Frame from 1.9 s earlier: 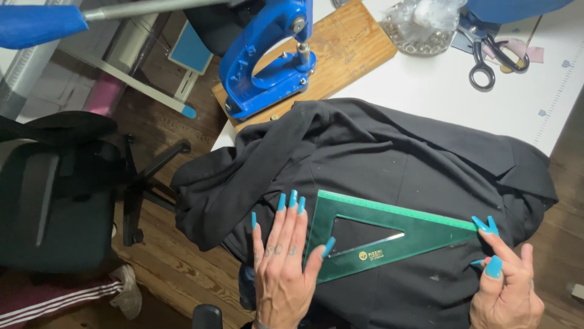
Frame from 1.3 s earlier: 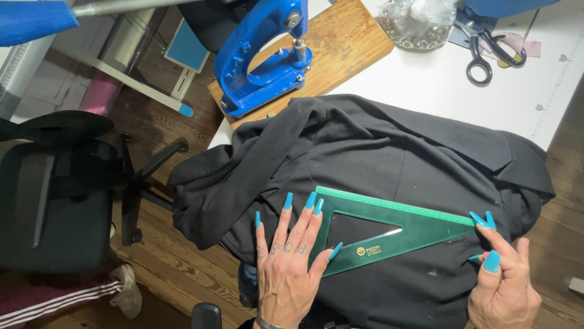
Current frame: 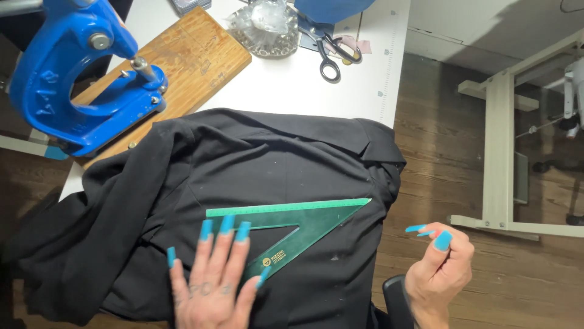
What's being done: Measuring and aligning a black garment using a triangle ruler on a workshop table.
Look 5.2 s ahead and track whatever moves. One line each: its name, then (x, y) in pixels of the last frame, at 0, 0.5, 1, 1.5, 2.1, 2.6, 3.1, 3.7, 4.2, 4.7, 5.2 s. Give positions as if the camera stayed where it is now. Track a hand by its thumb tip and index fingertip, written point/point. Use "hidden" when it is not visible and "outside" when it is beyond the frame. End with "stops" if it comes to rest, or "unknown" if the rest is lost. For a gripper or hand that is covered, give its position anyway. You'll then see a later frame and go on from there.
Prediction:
green triangle ruler: (271, 234) (277, 237) (271, 239) (266, 241) (262, 243) (263, 244) (260, 247) (258, 248) (272, 243) (275, 238) (264, 250)
left hand: (258, 278)/(241, 238) (272, 280)/(262, 242) (269, 281)/(257, 240) (262, 282)/(250, 245) (262, 281)/(249, 243) (261, 281)/(249, 245) (258, 283)/(246, 247) (257, 285)/(245, 247) (245, 274)/(215, 242) (252, 273)/(200, 267) (227, 289)/(198, 280)
right hand: (445, 238)/(438, 236) (389, 225)/(385, 225) (237, 213)/(255, 213) (227, 202)/(238, 204) (225, 203)/(236, 203) (226, 205)/(238, 202) (222, 203)/(236, 202) (239, 195)/(246, 194) (471, 223)/(464, 225) (418, 217)/(410, 239) (432, 215)/(418, 232)

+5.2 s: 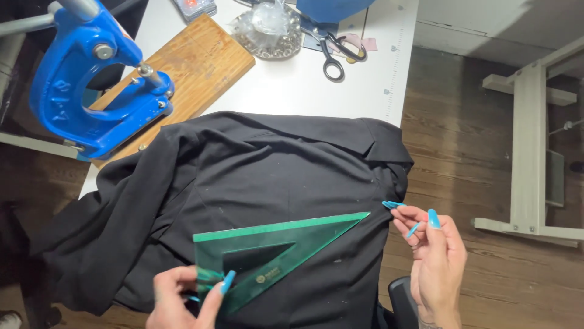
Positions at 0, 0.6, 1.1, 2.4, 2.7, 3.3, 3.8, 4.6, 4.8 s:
green triangle ruler: (263, 250) (271, 220) (264, 212) (262, 209) (263, 207) (276, 215) (241, 227) (227, 235) (227, 239)
left hand: (225, 287)/(198, 277) (226, 247)/(206, 235) (222, 237)/(202, 225) (220, 232)/(197, 228) (215, 226)/(196, 223) (222, 235)/(190, 219) (227, 248)/(196, 222) (223, 252)/(188, 229) (222, 254)/(188, 231)
right hand: (432, 218)/(417, 235) (407, 211)/(392, 223) (365, 219)/(358, 211) (354, 223)/(351, 227) (356, 221)/(351, 226) (381, 221)/(380, 225) (215, 189)/(233, 188) (204, 182)/(214, 183) (205, 178)/(214, 178)

